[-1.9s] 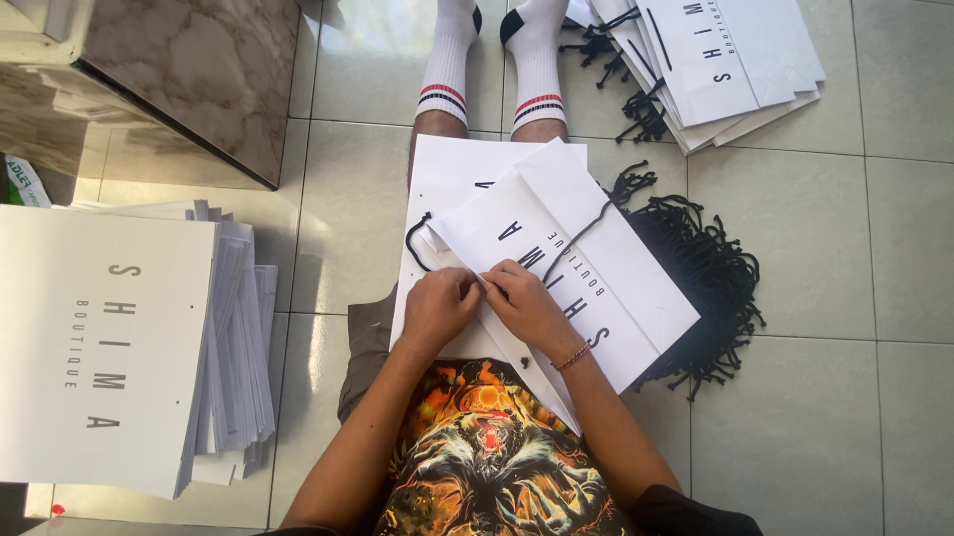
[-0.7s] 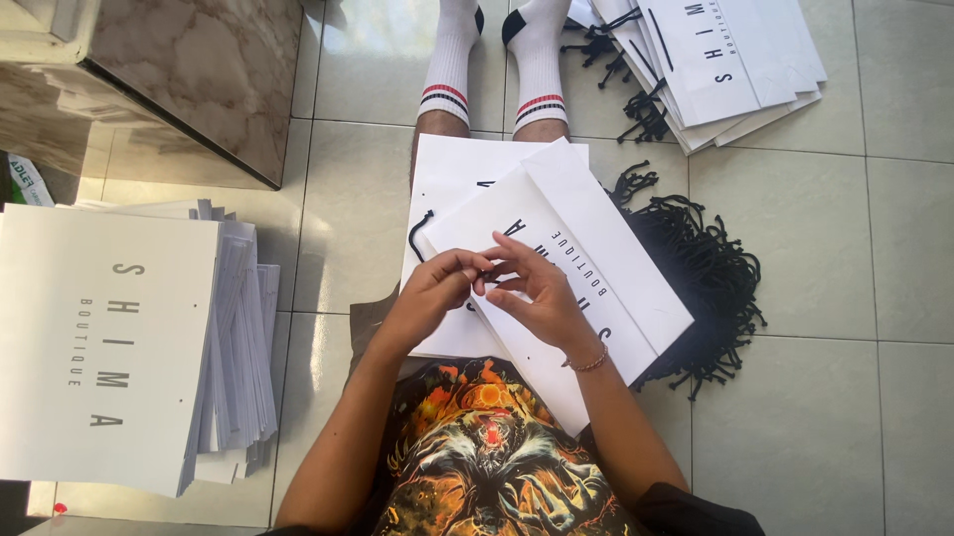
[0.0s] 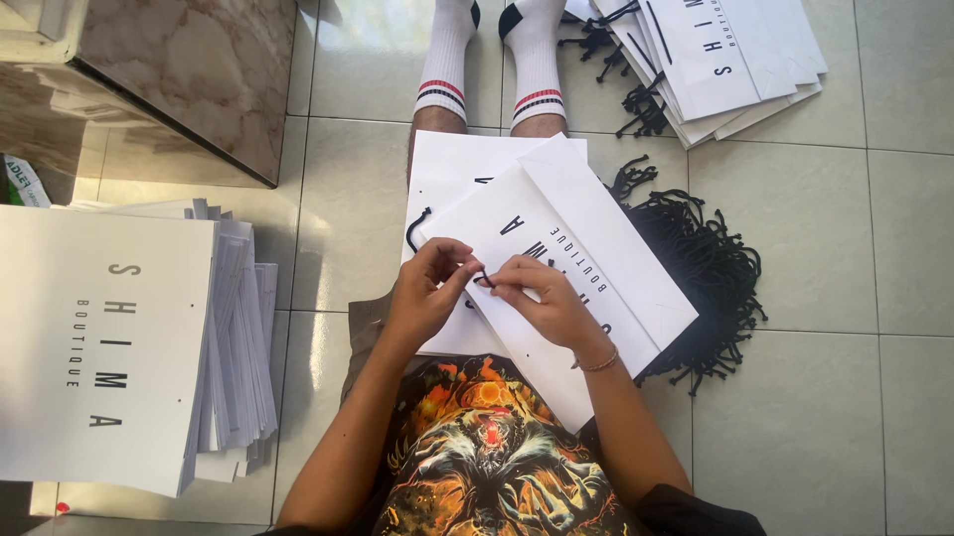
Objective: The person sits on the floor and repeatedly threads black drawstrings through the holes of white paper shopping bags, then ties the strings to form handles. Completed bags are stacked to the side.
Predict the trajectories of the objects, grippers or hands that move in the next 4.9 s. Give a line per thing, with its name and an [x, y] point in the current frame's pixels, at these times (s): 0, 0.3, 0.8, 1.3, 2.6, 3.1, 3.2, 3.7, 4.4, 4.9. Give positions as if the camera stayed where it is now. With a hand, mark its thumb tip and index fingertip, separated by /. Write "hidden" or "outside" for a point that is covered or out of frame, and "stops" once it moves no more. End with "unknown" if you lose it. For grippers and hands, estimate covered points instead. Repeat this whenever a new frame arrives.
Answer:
white SHIMA paper bag: [563, 275] [558, 276] [561, 277] [553, 276] [547, 278] [555, 249] [555, 249] [555, 249] [548, 244] [556, 241]
black drawstring cord: [483, 277] [486, 264] [490, 275] [490, 270] [505, 270] [523, 232] [513, 234] [518, 233] [527, 234] [532, 234]
left hand: [474, 266]/[469, 252] [490, 279]/[488, 277] [484, 278]/[484, 282] [487, 281]/[488, 277] [492, 308]/[453, 256] [471, 255]/[432, 225] [480, 256]/[474, 238] [526, 296]/[523, 287] [493, 314]/[483, 294] [500, 310]/[494, 290]
right hand: [494, 286]/[482, 285] [495, 279]/[484, 261] [485, 276]/[491, 275] [497, 278]/[492, 268] [535, 267]/[530, 257] [582, 258]/[578, 246] [533, 288]/[541, 269] [519, 307]/[513, 275] [513, 305]/[512, 305] [507, 302]/[507, 301]

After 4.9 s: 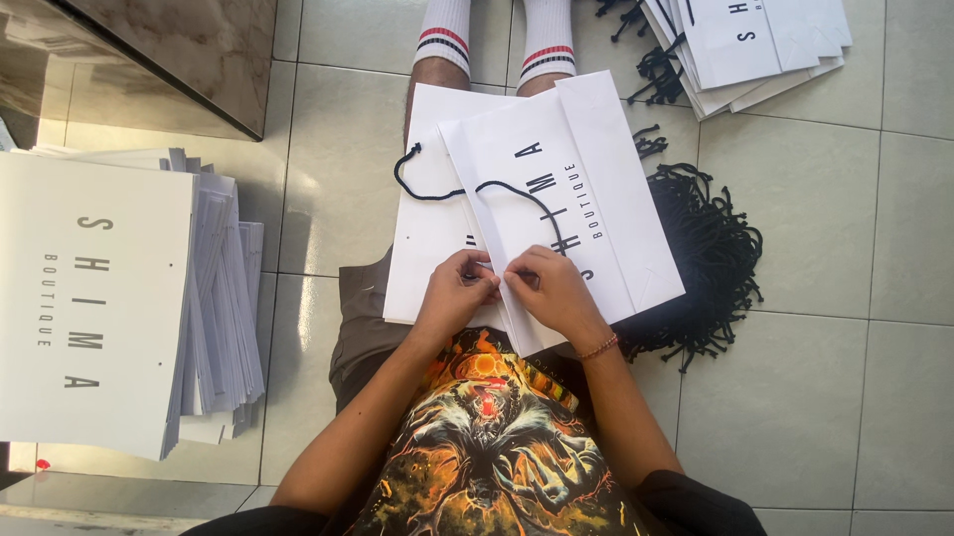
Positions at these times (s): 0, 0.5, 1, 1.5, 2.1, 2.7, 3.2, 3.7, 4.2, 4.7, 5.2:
black drawstring cord: [537, 203] [528, 208] [533, 205] [505, 244] [492, 237] [496, 240] [496, 242] [501, 228] [489, 224] [485, 306] [485, 306]
black drawstring cord: [408, 189] [408, 189] [408, 189] [408, 189] [408, 189] [408, 189] [408, 189] [408, 189] [408, 189] [416, 201] [444, 208]
left hand: [499, 281]/[494, 260] [509, 276]/[507, 273] [508, 280]/[501, 271] [469, 306]/[474, 311] [505, 275]/[512, 271] [517, 271]/[510, 271] [515, 274]/[519, 267] [527, 284]/[529, 269] [476, 248]/[470, 244] [462, 213]/[457, 197] [407, 201]/[407, 203]
right hand: [507, 273]/[508, 272] [515, 279]/[512, 272] [514, 283]/[508, 266] [514, 285]/[507, 264] [526, 279]/[522, 266] [509, 275]/[509, 260] [525, 274]/[518, 260] [539, 267]/[529, 265] [489, 284]/[503, 249] [530, 299]/[506, 276] [549, 292]/[526, 269]

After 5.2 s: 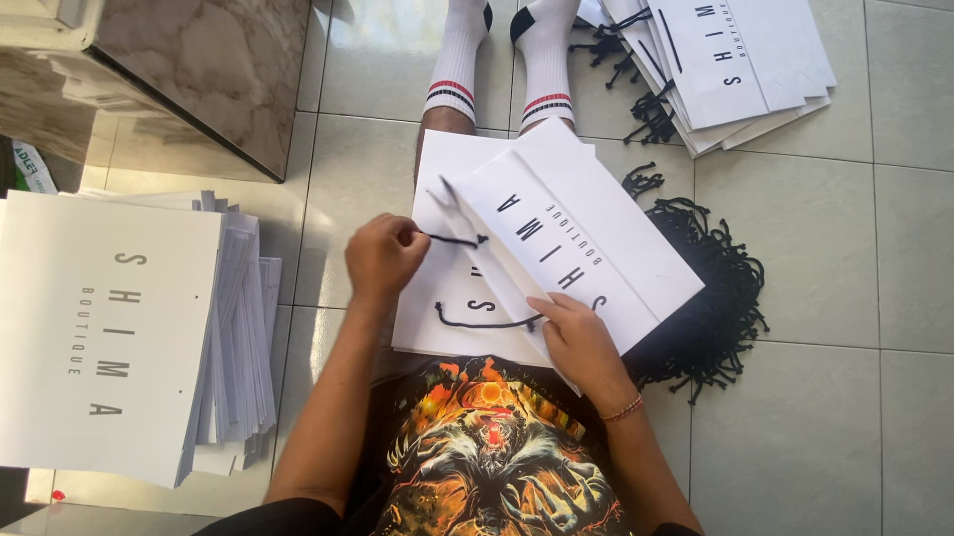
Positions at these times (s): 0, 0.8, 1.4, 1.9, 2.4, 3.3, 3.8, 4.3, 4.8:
white SHIMA paper bag: [571, 246] [559, 252] [551, 244] [546, 239] [538, 223] [735, 49] stops
white SHIMA paper bag: [455, 283] [455, 283] [455, 283] [455, 283] [455, 283] [510, 253] [511, 249] [543, 260] [554, 289]
black drawstring cord: [489, 323] [489, 323] [489, 323] [484, 317] [454, 236] [688, 50] stops
black drawstring cord: [447, 238] [416, 227] [423, 230] [416, 208] [416, 208] hidden hidden hidden hidden
black drawstring cord: hidden hidden hidden hidden hidden hidden [673, 264] [573, 233] [570, 257]
left hand: [416, 234]/[416, 235] [475, 243]/[474, 236] [455, 239]/[436, 254] [480, 285]/[483, 301] [455, 257]/[465, 252] [429, 255]/[407, 227] [433, 241]/[428, 232] [487, 281]/[475, 272] [499, 343]/[483, 342]
right hand: [550, 318]/[527, 296] [526, 318]/[509, 301] [509, 317]/[509, 309] [500, 312]/[502, 310] [541, 330]/[530, 341] [612, 288]/[616, 280] [672, 260]/[687, 262] [551, 261]/[570, 265] [515, 276]/[510, 266]

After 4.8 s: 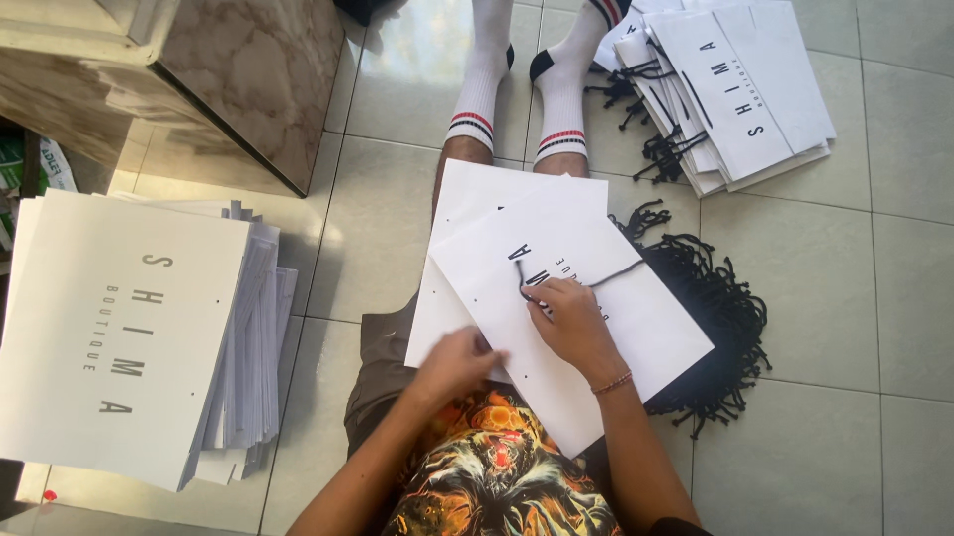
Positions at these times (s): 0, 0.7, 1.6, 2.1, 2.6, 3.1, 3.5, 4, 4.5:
black drawstring cord: [581, 286] [561, 282] [558, 278] [555, 277] [557, 277] [558, 281] [560, 283] [556, 281] [507, 299]
left hand: [510, 365]/[494, 364] [516, 316]/[516, 306] [475, 310]/[464, 302] [458, 298]/[450, 286] [463, 294]/[464, 283] [476, 300]/[477, 299] [484, 302]/[478, 305] [473, 313]/[470, 314] [493, 303]/[504, 286]
right hand: [528, 301]/[523, 292] [504, 335]/[497, 288] [489, 304]/[489, 304] [482, 295]/[483, 296] [475, 316]/[478, 302] [489, 306]/[482, 297] [495, 308]/[486, 297] [496, 306]/[488, 294] [494, 315]/[495, 273]

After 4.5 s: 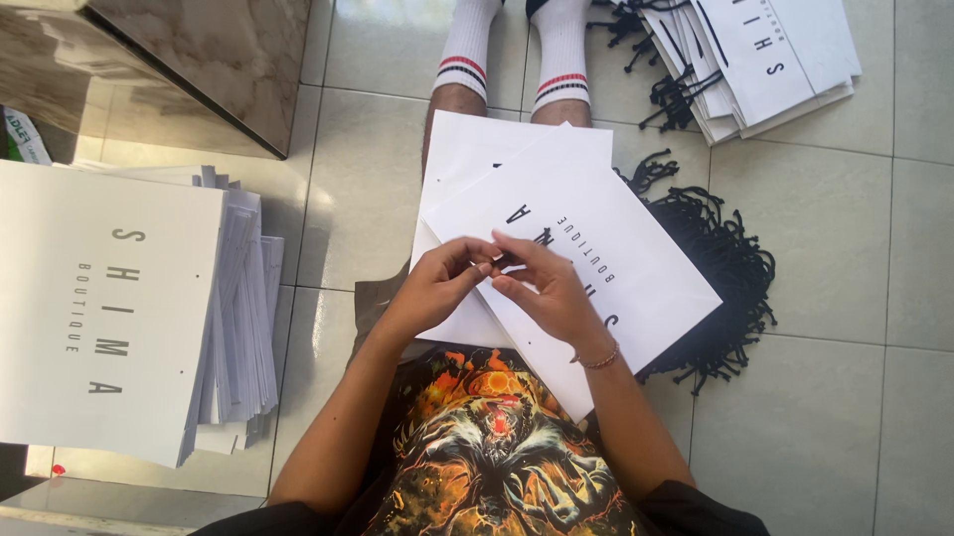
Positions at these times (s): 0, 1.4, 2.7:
black drawstring cord: [504, 264] [512, 267] [596, 260]
left hand: [489, 268]/[501, 249] [505, 280]/[510, 271] [483, 274]/[447, 230]
right hand: [490, 282]/[491, 236] [520, 269]/[512, 264] [736, 267]/[733, 260]

